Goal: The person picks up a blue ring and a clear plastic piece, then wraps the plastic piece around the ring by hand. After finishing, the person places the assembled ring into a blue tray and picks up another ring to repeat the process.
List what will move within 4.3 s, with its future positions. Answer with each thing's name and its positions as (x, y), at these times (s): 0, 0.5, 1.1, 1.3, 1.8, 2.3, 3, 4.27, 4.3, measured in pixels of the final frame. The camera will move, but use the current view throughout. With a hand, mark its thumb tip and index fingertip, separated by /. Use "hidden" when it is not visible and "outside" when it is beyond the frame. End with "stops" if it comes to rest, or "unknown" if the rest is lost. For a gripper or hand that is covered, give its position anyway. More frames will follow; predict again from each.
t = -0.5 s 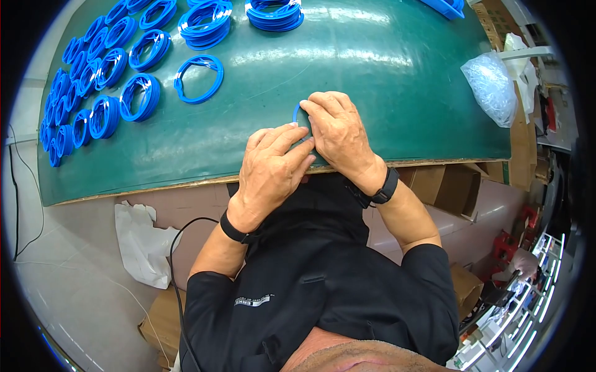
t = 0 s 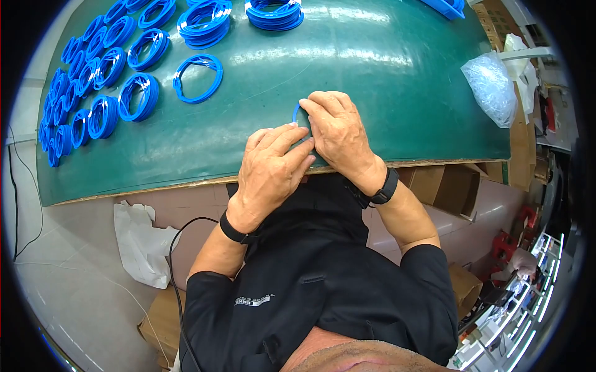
blue ring: (317, 125) (317, 124) (316, 123) (314, 123) (312, 124) (314, 124) (321, 127) (333, 128) (333, 128)
right hand: (314, 117)/(305, 102) (314, 116)/(305, 102) (313, 110)/(308, 98) (308, 107)/(305, 99) (306, 105)/(304, 100) (312, 108)/(311, 105) (324, 128)/(326, 126) (463, 135)/(456, 136) (471, 132)/(465, 133)

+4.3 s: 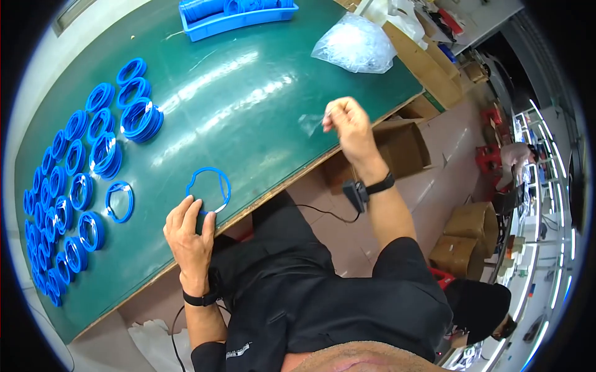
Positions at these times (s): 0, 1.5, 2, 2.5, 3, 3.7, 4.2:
blue ring: (209, 191) (211, 193) (204, 218) (131, 213) (118, 202) stops
left hand: (209, 216)/(197, 202) (215, 222)/(207, 213) (214, 241)/(208, 239) (151, 228)/(145, 223) (128, 212)/(123, 206) (164, 230)/(148, 211) (184, 228)/(167, 214)
right hand: (332, 105)/(329, 111) (347, 72)/(347, 61) (246, 177)/(239, 168) (237, 188)/(230, 179) (238, 188)/(232, 179) (253, 153)/(244, 138) (244, 30)/(245, 18)

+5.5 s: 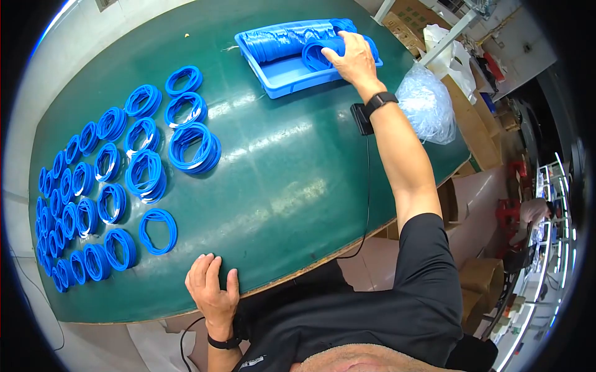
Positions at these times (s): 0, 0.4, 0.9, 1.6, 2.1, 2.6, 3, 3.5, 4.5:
bunch of blue rings: (326, 53) (318, 55) (325, 55) (322, 56) (318, 56) (316, 56) (325, 42) (332, 110) (338, 143)
right hand: (321, 54)/(334, 35) (313, 58)/(327, 38) (324, 51)/(337, 32) (327, 52)/(329, 32) (320, 53)/(323, 30) (320, 54)/(318, 35) (339, 37)/(329, 20) (339, 100)/(320, 84) (337, 140)/(328, 104)

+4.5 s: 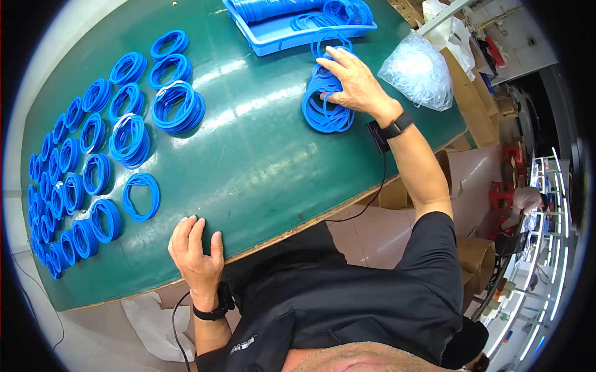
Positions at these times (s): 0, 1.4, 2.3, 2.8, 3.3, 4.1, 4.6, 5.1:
bunch of blue rings: (328, 99) (314, 70) (313, 95) stops
blue ring: hidden hidden hidden (328, 123) (328, 123) (328, 123) (328, 123) (319, 139)
pair of loose blue rings: (332, 45) (332, 45) (332, 45) (324, 41) (354, 68) stops
right hand: (328, 98)/(318, 60) (301, 70)/(312, 35) (334, 95)/(318, 58) (321, 39)/(312, 20) (319, 74)/(324, 49) (335, 77)/(351, 58) (329, 111)/(337, 88) (327, 114)/(328, 113)

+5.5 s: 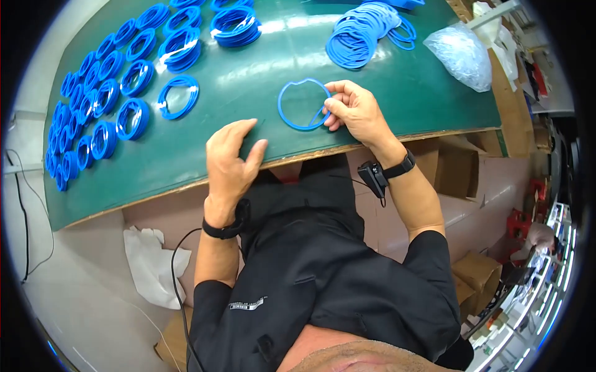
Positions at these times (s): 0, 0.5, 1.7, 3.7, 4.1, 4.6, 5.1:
blue ring: (304, 104) (282, 123) (262, 116) (260, 120) stops
left hand: (263, 145)/(254, 124) (269, 147)/(265, 127) (273, 146)/(268, 137) stops
right hand: (324, 98)/(320, 91) (304, 113)/(299, 103) (274, 124)/(262, 113) (271, 117)/(261, 111) stops

